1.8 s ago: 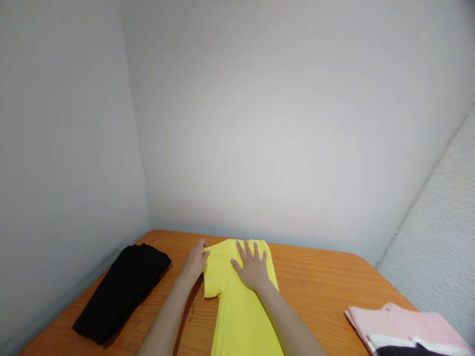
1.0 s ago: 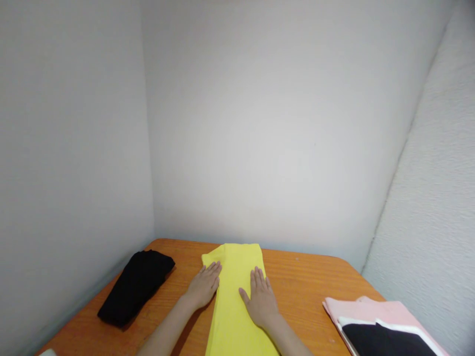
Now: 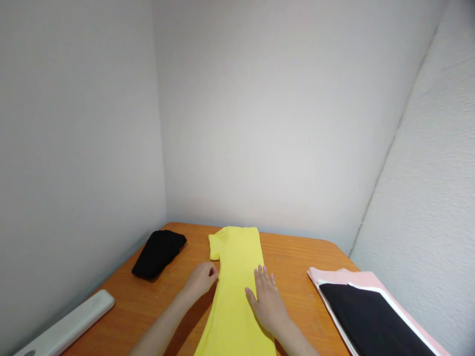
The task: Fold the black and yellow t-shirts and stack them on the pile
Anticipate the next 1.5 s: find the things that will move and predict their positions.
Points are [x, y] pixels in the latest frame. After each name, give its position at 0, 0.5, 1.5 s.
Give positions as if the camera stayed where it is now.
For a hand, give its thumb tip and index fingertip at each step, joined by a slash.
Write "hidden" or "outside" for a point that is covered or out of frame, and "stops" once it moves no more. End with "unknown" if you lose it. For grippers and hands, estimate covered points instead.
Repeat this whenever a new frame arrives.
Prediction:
yellow t-shirt: [237, 287] [237, 301] [242, 312]
left hand: [214, 274]/[214, 278] [217, 279]/[217, 282] outside
right hand: [247, 288]/[256, 272] [243, 306]/[255, 284] [281, 348]/outside

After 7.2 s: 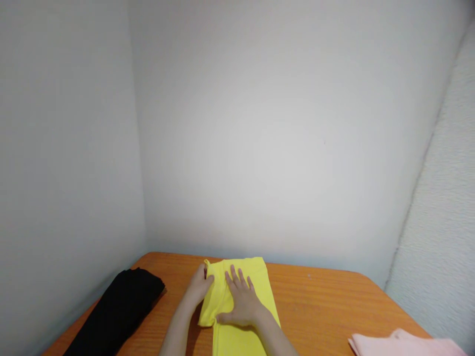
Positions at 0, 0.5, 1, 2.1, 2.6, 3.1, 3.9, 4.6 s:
yellow t-shirt: [243, 326] [247, 329] [252, 328] [246, 329] [247, 332] [245, 332] [247, 345] outside
left hand: [213, 279]/[213, 273] [237, 290]/[238, 278] [244, 331]/[245, 316] [224, 332]/[231, 324] [221, 328]/[228, 328] [228, 347]/[236, 311] unknown
right hand: [218, 325]/[227, 274] [227, 316]/[224, 281] [244, 275]/[245, 272] [219, 270]/[221, 263] [231, 256]/[230, 257] [232, 260]/[228, 258] [227, 291]/[232, 270] [238, 351]/[247, 309]

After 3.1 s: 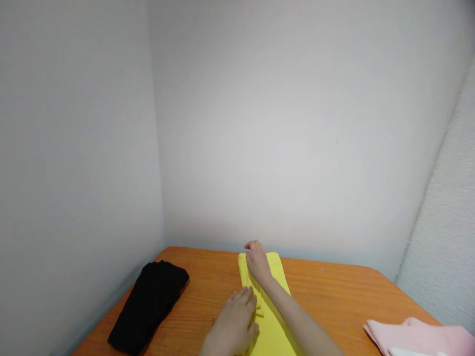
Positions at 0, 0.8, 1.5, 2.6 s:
yellow t-shirt: [267, 316] [268, 328] [271, 342] outside
right hand: [249, 253]/[245, 251] [247, 281]/[249, 262] [264, 331]/[268, 296] outside

